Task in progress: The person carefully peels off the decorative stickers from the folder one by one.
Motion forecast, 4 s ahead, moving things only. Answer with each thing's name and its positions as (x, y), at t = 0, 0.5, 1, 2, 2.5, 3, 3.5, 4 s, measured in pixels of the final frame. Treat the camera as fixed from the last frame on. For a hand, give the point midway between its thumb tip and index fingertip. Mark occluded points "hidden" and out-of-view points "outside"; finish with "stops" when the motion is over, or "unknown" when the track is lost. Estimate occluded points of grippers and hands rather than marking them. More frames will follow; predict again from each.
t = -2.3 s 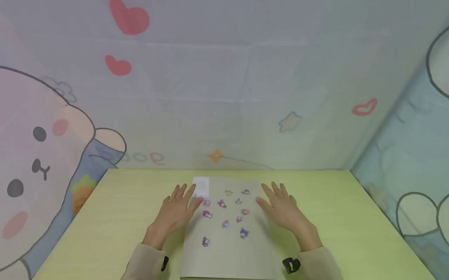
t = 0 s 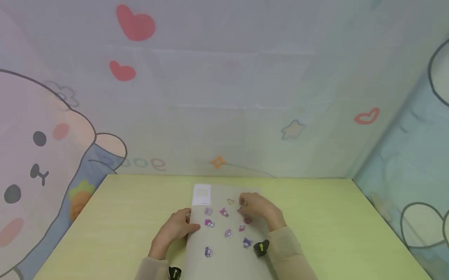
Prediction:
small black-eared character sticker: (239, 211) (239, 211) (239, 210) (270, 205) (281, 208) stops
right hand: (245, 203) (247, 204) (248, 202) (276, 201) (286, 203) (287, 201) (289, 198) (282, 194)

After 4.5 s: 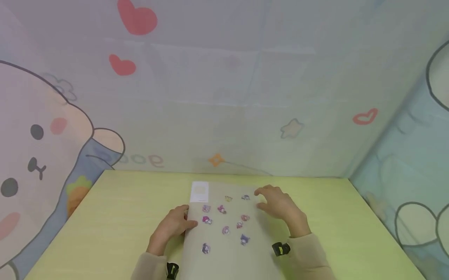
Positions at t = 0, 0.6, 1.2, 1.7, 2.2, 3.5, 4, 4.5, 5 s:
dark purple Kuromi sticker: (244, 239) (244, 239) (244, 239) (244, 240) (243, 240) (261, 225) (281, 210) (295, 207) (300, 210)
right hand: (260, 196) (247, 215) (246, 226) (246, 226) (246, 225) (267, 213) (285, 202) (297, 197) (303, 200)

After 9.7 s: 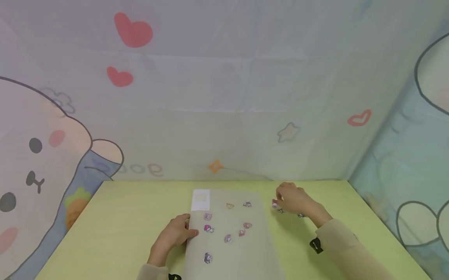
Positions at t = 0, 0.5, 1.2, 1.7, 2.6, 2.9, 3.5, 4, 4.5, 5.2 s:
magenta hooded character sticker: (275, 204) (289, 203) stops
right hand: (279, 197) (294, 197) (295, 199) (287, 194) (251, 189) (250, 196) (243, 219) (246, 222) stops

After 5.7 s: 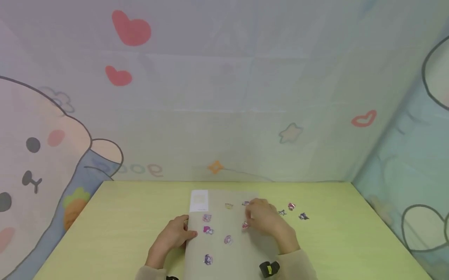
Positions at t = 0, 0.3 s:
small pink character sticker: (246, 226) (255, 219)
right hand: (252, 215) (262, 211)

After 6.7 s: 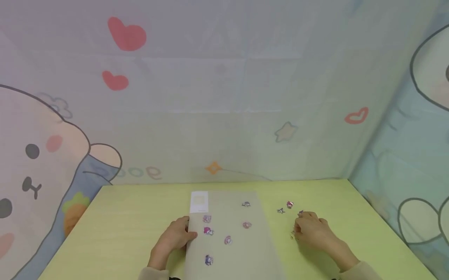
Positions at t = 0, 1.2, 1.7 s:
right hand: (296, 227) (268, 201) (247, 212)

